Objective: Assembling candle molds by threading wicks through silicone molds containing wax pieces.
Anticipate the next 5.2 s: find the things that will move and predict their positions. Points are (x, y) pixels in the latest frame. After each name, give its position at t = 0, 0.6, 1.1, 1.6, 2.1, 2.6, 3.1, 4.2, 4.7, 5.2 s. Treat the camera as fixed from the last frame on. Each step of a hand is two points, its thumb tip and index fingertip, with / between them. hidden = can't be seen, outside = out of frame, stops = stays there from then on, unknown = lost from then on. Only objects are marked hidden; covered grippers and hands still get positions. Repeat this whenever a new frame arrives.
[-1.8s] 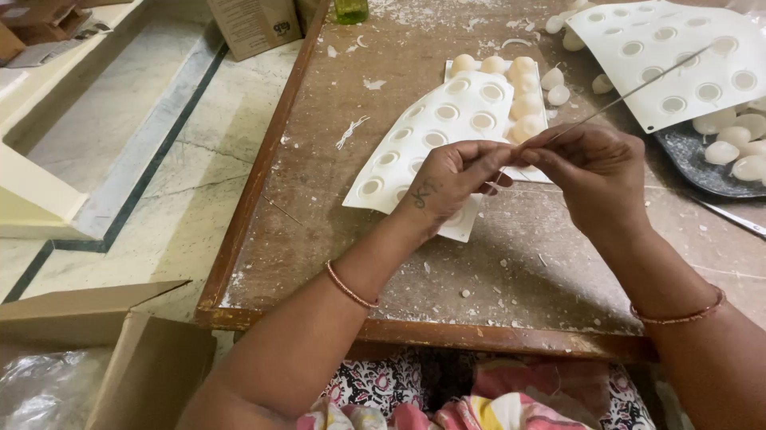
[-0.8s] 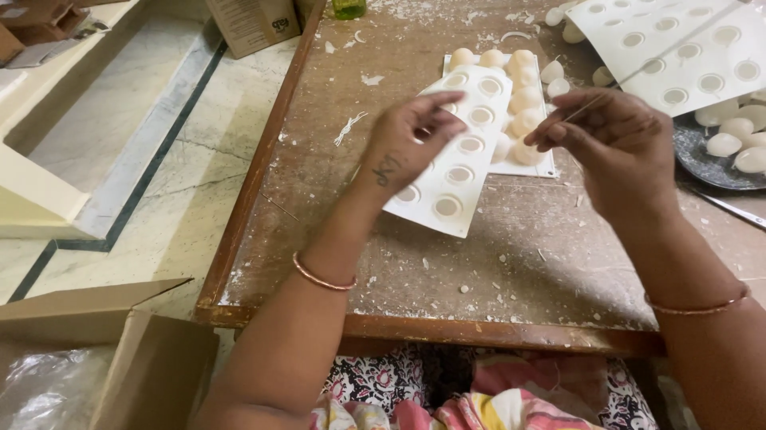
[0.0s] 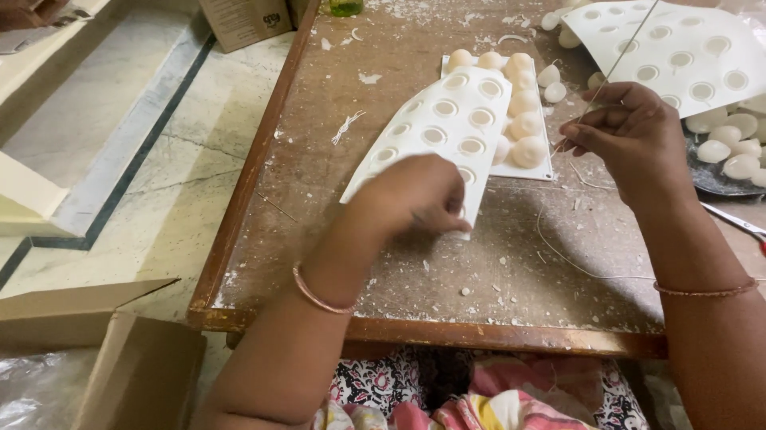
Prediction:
white silicone mold: (433, 139) (435, 138) (448, 118) (442, 117) (442, 118) (445, 118) (446, 114) (446, 108) (448, 123) (466, 117)
long metal needle: (610, 72) (589, 82) (534, 158) (500, 170) (496, 173) (494, 174) (498, 180) (487, 186) (473, 134) (507, 141)
white wick string: (553, 245) (552, 240) (565, 256) (561, 256) (560, 257) (561, 256) (561, 256) (555, 252) (553, 250) (554, 243)
left hand: (462, 232)/(447, 219) (468, 216)/(460, 218) (462, 136)/(456, 154) (443, 118)/(433, 116) (444, 117)/(438, 118) (447, 119)/(440, 121) (454, 127)/(449, 127) (474, 144)/(466, 127) (496, 186)/(487, 167) (484, 172)/(494, 174)
right hand: (574, 122)/(588, 99) (565, 136)/(570, 110) (539, 182)/(522, 156) (536, 214)/(493, 172) (533, 217)/(490, 176) (535, 218)/(488, 177) (549, 221)/(491, 185) (507, 219)/(478, 189) (495, 190)/(495, 192) (520, 143)/(516, 123)

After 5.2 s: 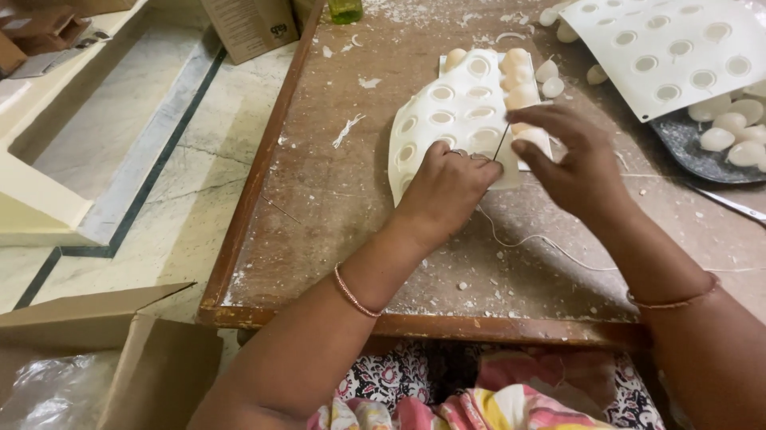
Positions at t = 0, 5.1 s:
white silicone mold: (452, 123) (448, 140)
long metal needle: (500, 143) (584, 216)
left hand: (480, 175)/(489, 177) (570, 223)/(572, 149)

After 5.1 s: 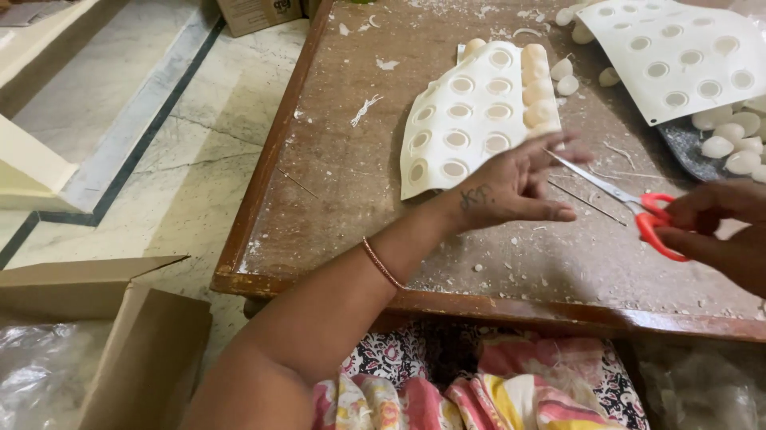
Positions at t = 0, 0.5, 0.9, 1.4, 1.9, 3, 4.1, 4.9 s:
long metal needle: (586, 202) (586, 202) (586, 202) (586, 202) (586, 202) (579, 174) (526, 124) (530, 126)
white wick string: hidden (620, 270) (652, 226) (563, 177) (673, 276) hidden (539, 111) (543, 110)
left hand: (573, 205)/(579, 135) (562, 200)/(567, 203) (561, 194)/(567, 182) (561, 182)/(557, 173) (557, 174)/(540, 174) (543, 170)/(541, 167) (526, 130)/(542, 131) (529, 136)/(543, 132)

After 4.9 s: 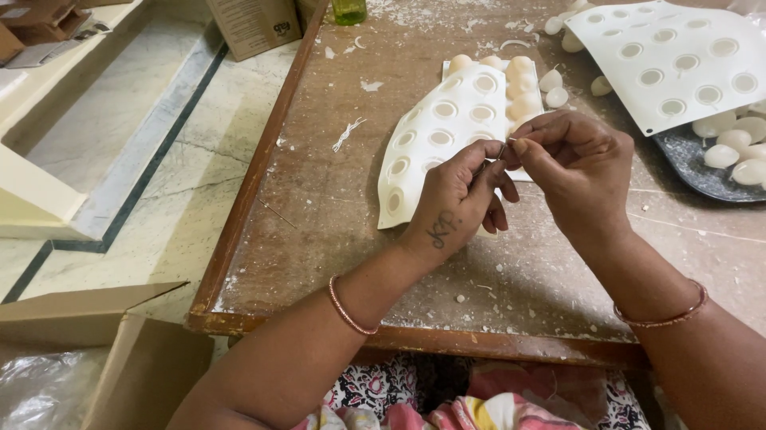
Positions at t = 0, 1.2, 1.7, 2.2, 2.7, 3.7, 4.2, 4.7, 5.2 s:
long metal needle: (502, 155) (504, 155) (502, 159) (498, 182) (494, 204) (595, 125) (571, 133) (594, 80) (618, 59)
white wick string: (513, 140) (513, 142) (510, 145) (674, 224) (531, 185) (486, 152) (492, 155) (494, 155) (573, 227)
left hand: (502, 165)/(518, 159) (507, 165)/(523, 160) (504, 170)/(518, 156) (512, 164)/(507, 137) (505, 170)/(512, 156) (476, 145)/(483, 153) (474, 139)/(491, 149) (485, 151)/(492, 164) (411, 100)/(407, 93)
right hand: (517, 140)/(521, 147) (521, 143)/(523, 149) (517, 147)/(518, 148) (523, 149)/(521, 148) (515, 161)/(503, 163) (503, 159)/(501, 154) (513, 149)/(510, 145) (518, 140)/(517, 134) (596, 103)/(595, 103)

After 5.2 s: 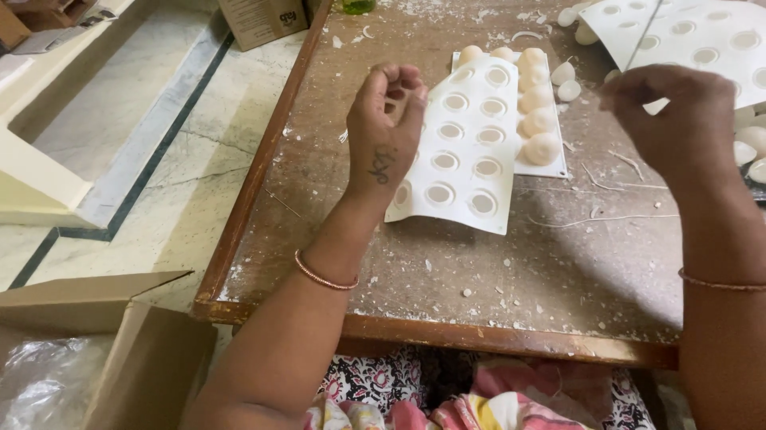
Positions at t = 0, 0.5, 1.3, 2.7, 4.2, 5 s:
white silicone mold: (457, 141) (457, 141) (464, 107) (462, 108) (475, 109) (479, 105)
long metal needle: (639, 45) (665, 42) hidden (498, 164) (501, 178) (496, 177)
white wick string: (586, 220) (569, 220) (569, 223) (586, 220) (578, 225) (564, 224)
left hand: (422, 88)/(418, 81) (457, 207)/(434, 198) (464, 128)/(452, 150) (430, 103)/(434, 120) (446, 116)/(448, 127) (464, 123)/(461, 133)
right hand: (613, 92)/(613, 92) (640, 94)/(642, 85) (580, 168)/(568, 168) (551, 213)/(529, 200) (539, 208)/(519, 202) (523, 209)/(507, 202)

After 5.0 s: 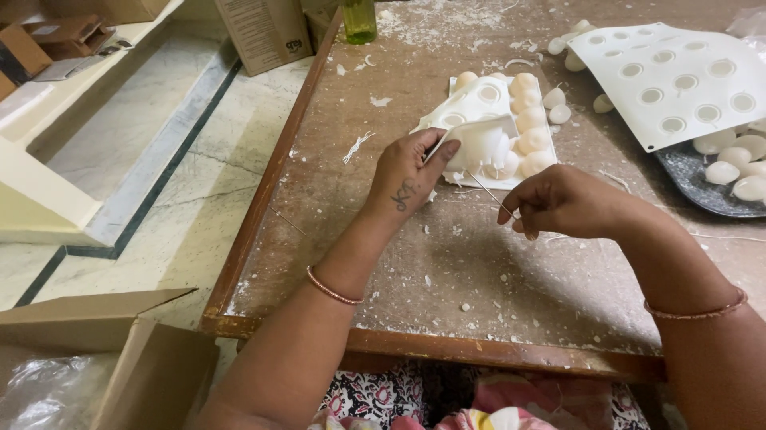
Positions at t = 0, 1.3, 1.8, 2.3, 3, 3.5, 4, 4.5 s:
white silicone mold: (469, 127) (483, 141) (477, 141) (484, 148) (478, 146) (478, 150) (477, 151) (470, 142)
long metal needle: (491, 193) (486, 160) (500, 169) (644, 80) (576, 252) (563, 254) (563, 254) hidden
white wick string: (557, 238) (629, 237) stops
left hand: (460, 143)/(457, 152) (491, 203)/(500, 195) (493, 215)/(489, 220) (481, 223)/(490, 217) (496, 222)/(492, 201) (499, 240)/(494, 192) (486, 242)/(488, 212) (494, 213)/(488, 195)
right hand: (518, 224)/(503, 217) (566, 156)/(568, 151) (501, 193)/(497, 188) (636, 77)/(622, 84) (558, 248)/(543, 239) unknown

